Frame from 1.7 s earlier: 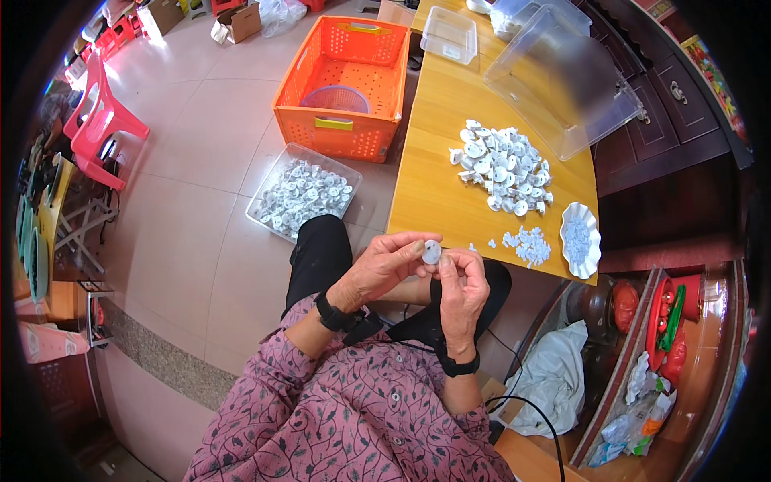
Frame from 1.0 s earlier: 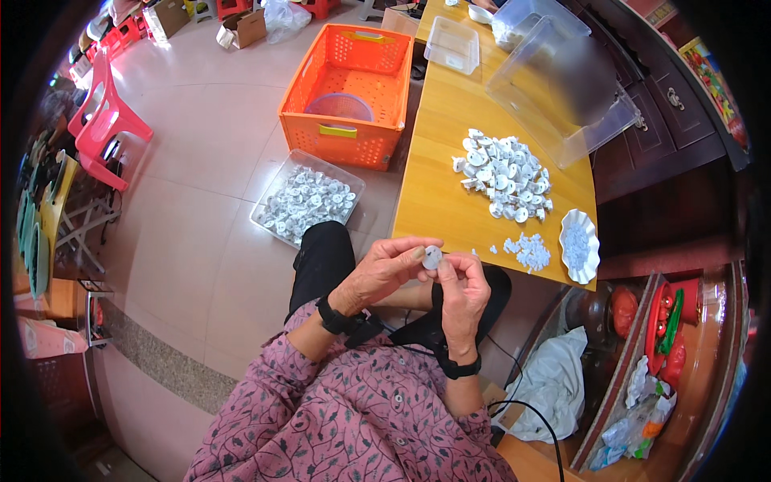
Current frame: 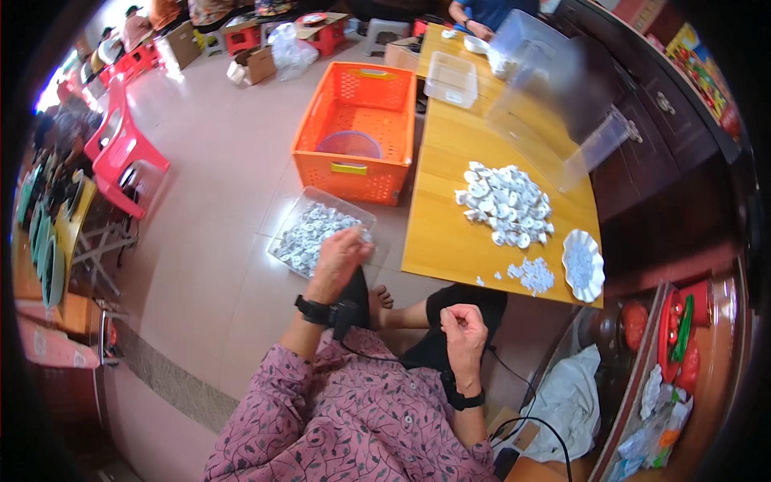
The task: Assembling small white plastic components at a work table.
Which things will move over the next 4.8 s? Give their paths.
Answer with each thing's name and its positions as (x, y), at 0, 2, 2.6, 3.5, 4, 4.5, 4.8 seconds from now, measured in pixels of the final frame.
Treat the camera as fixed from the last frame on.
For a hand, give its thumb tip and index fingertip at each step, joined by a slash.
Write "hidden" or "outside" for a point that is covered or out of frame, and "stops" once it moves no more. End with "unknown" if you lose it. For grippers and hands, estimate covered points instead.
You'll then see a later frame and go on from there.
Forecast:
tiny pale plastic insert: hidden hidden hidden (459, 269) (458, 277) (457, 285) (456, 290)
left hand: (355, 232)/(361, 230) (438, 249)/(437, 236) (464, 269)/(462, 265) (455, 267)/(455, 274) (453, 272)/(454, 277) (444, 246)/(434, 233) (445, 253)/(441, 247)
right hand: (443, 311)/(447, 314) (485, 272)/(485, 274) (474, 271)/(470, 271) (474, 269)/(475, 270) (463, 275)/(462, 273) (461, 283)/(459, 287) (461, 291)/(459, 294)

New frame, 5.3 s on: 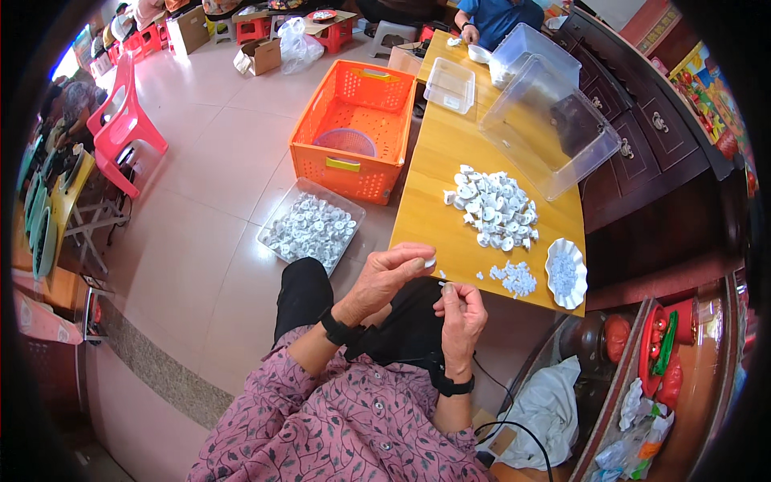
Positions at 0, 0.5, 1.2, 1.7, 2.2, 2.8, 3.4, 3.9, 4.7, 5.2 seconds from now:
white round plastic component: (430, 261) (421, 272) (422, 276) (419, 276) (417, 278) (418, 279) (420, 279) (413, 282) stops
left hand: (418, 261)/(430, 249) (419, 286)/(423, 256) (414, 284)/(424, 264) (416, 294)/(421, 265) (415, 294)/(421, 265) (415, 296)/(421, 270) (414, 292)/(421, 267) (412, 297)/(418, 270) stops
right hand: (449, 286)/(447, 289) (438, 279)/(439, 282) (434, 281)/(439, 284) (429, 283)/(436, 286) (428, 283)/(434, 286) (428, 284)/(435, 285) (430, 284)/(434, 287) (423, 285)/(430, 288) stops

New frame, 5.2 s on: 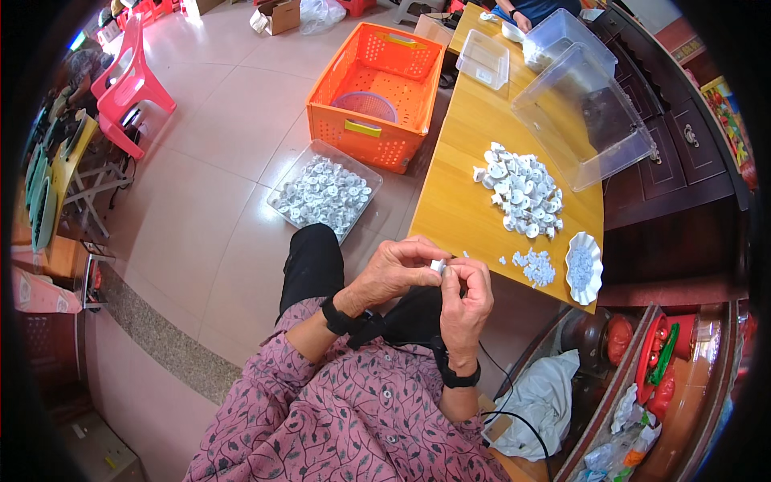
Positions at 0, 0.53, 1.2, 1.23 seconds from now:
left hand: (437, 280)/(447, 256) (430, 267)/(438, 251) (392, 189)/(383, 180) (408, 197)/(401, 188)
right hand: (448, 270)/(453, 273) (447, 268)/(448, 272) (472, 269)/(477, 263) (470, 268)/(476, 260)

